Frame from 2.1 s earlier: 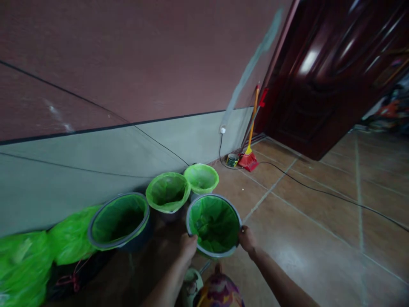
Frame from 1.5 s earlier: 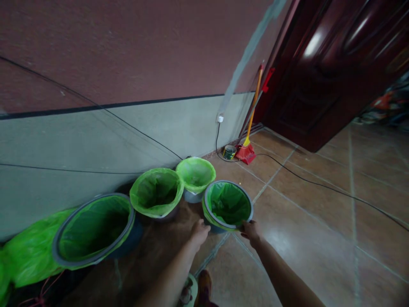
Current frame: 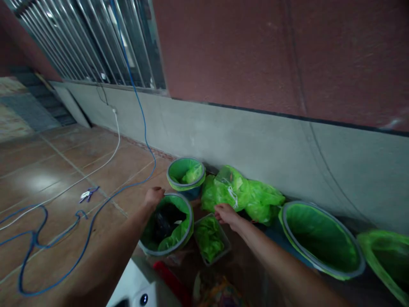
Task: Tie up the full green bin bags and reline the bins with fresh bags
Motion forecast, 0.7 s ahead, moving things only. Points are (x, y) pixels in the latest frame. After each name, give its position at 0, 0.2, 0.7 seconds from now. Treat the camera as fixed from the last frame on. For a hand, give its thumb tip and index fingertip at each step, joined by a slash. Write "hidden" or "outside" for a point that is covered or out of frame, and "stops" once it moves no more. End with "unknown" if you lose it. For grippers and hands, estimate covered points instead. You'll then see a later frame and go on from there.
right hand: (215, 208)/(214, 211) (200, 182)/(200, 187) (199, 184)/(198, 185)

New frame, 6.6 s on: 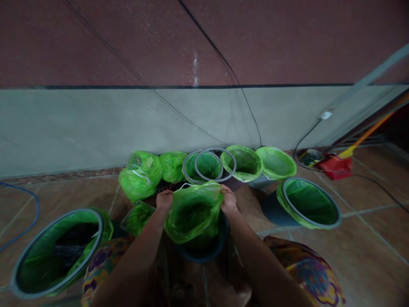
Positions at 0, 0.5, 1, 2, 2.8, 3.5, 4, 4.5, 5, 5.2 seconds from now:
full green drawstring bag: (194, 215) (194, 219) (194, 218) (192, 230) (197, 229) (197, 227) (197, 225) (198, 226) (199, 222) (200, 220)
left hand: (173, 198)/(176, 196) (187, 200)/(186, 187) (190, 202)/(190, 201) (199, 180)/(202, 179) (205, 196)/(205, 202) (208, 199)/(207, 207) (203, 201)/(206, 205) (201, 194)/(207, 197) (199, 191)/(204, 196) (193, 193)/(196, 199)
right hand: (220, 191)/(221, 187) (220, 214)/(215, 207) (206, 226)/(206, 227) (193, 198)/(190, 202) (217, 178)/(211, 181) (207, 193)/(209, 192) unknown

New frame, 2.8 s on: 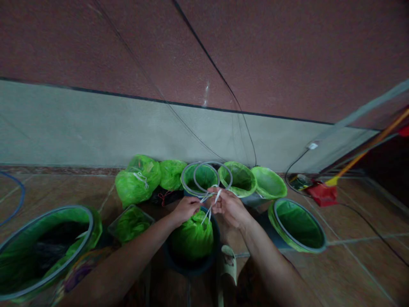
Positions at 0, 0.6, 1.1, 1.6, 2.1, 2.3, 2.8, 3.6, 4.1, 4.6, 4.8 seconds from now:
left hand: (203, 205)/(202, 211) (205, 208)/(203, 216) (201, 209)/(203, 213) (201, 202)/(205, 205) (199, 198)/(202, 204) (192, 200)/(195, 206) (193, 205)/(190, 210) (205, 201)/(203, 201) (207, 205)/(205, 208) (203, 204)/(201, 204) (201, 207)/(200, 205)
right hand: (217, 187)/(211, 190) (205, 201)/(207, 201) unknown

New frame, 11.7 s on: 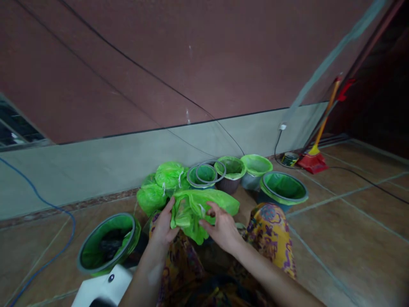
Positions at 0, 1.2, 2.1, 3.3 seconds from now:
fresh green bin bag: (199, 211) (213, 223) (217, 207) (215, 149)
left hand: (177, 196)/(189, 201) (186, 200)/(190, 187) (176, 205)/(181, 199) (157, 132)/(156, 124)
right hand: (202, 221)/(205, 206) (208, 207)/(205, 195) (268, 177)/(267, 175) (290, 105)/(283, 103)

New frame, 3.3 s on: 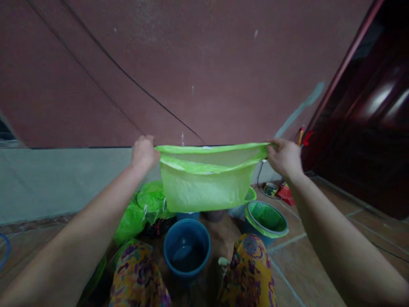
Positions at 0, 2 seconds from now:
fresh green bin bag: (208, 177) (214, 200)
left hand: (154, 155)/(155, 147) (179, 208)/(180, 212)
right hand: (272, 149)/(266, 147) (236, 202)/(234, 199)

